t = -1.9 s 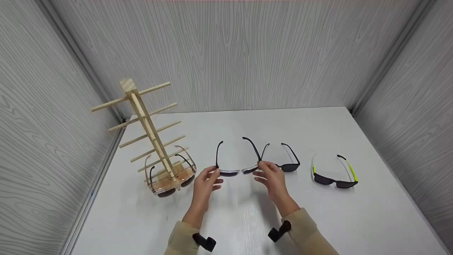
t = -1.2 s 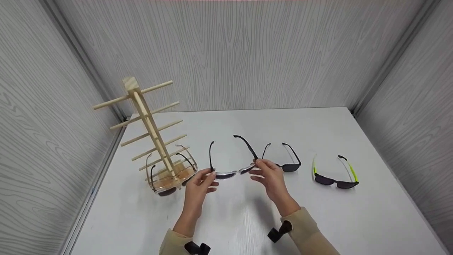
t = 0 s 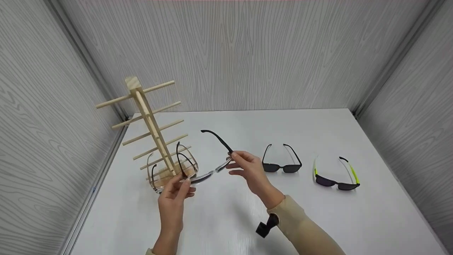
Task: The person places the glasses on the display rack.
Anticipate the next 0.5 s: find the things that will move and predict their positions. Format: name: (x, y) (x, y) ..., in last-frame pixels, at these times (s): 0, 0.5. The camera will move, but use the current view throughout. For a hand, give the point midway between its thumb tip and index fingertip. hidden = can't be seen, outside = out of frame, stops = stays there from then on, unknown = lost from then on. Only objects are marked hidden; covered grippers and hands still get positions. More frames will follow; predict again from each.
clear-framed sunglasses with purple lenses: (213, 171) (199, 171)
left hand: (185, 174) (171, 176)
right hand: (227, 152) (213, 151)

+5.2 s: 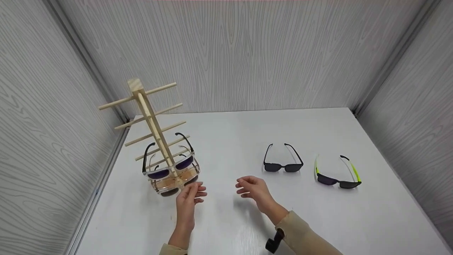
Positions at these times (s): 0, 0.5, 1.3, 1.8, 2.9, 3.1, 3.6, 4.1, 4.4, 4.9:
left hand: (197, 180) (206, 177) (224, 172) (237, 170) (253, 165) (255, 163) (259, 159) stops
right hand: (235, 177) (251, 175) (280, 169) (296, 167) (303, 164) (302, 164) (301, 163) (299, 161) stops

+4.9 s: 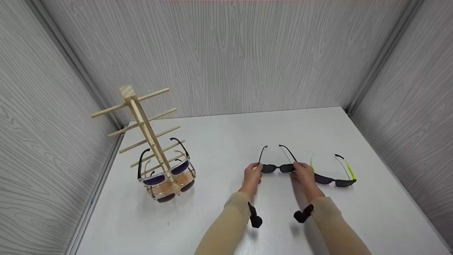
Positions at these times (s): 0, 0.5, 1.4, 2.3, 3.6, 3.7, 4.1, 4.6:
black sunglasses: (277, 167) (278, 169) (273, 172) (268, 176) (258, 178) (257, 178) (254, 178) (250, 177)
left hand: (258, 161) (258, 162) (252, 165) (247, 168) (235, 172) (234, 173) (230, 173) (225, 174)
right hand: (292, 160) (292, 161) (286, 165) (282, 167) (272, 167) (271, 167) (270, 167) (265, 165)

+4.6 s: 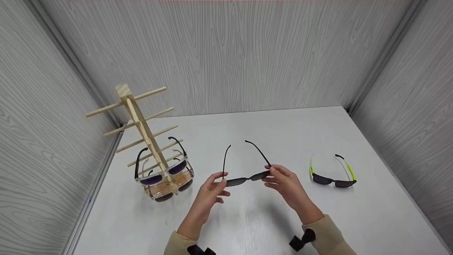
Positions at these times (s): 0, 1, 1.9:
black sunglasses: (248, 178) (236, 171) (217, 164)
left hand: (224, 174) (209, 170) (187, 168)
right hand: (264, 166) (252, 156) (231, 146)

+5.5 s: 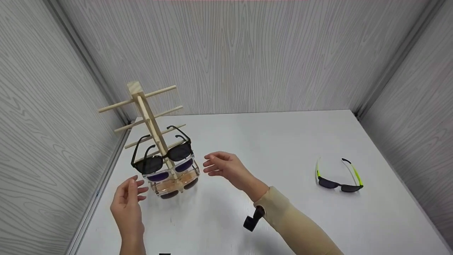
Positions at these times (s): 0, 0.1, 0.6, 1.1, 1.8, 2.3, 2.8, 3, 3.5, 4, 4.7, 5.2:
left hand: (133, 174) (136, 176) (158, 182) (177, 184) (195, 183) (208, 182) (220, 182) (225, 182) (235, 182) (245, 184) (263, 185) (276, 186)
right hand: (204, 155) (206, 157) (215, 165) (221, 172) (237, 178) (251, 177) (268, 174) (275, 174) (288, 177) (306, 179) (330, 184) (344, 185)

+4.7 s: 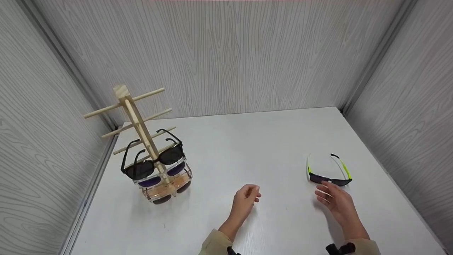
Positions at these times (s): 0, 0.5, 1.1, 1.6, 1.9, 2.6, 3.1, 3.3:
left hand: (256, 184) (269, 184) (282, 180) (292, 178) (295, 179) (300, 174) (308, 171) (308, 170)
right hand: (320, 179) (334, 179) (348, 181) (354, 182) (355, 183) (350, 179) (346, 176) (347, 176)

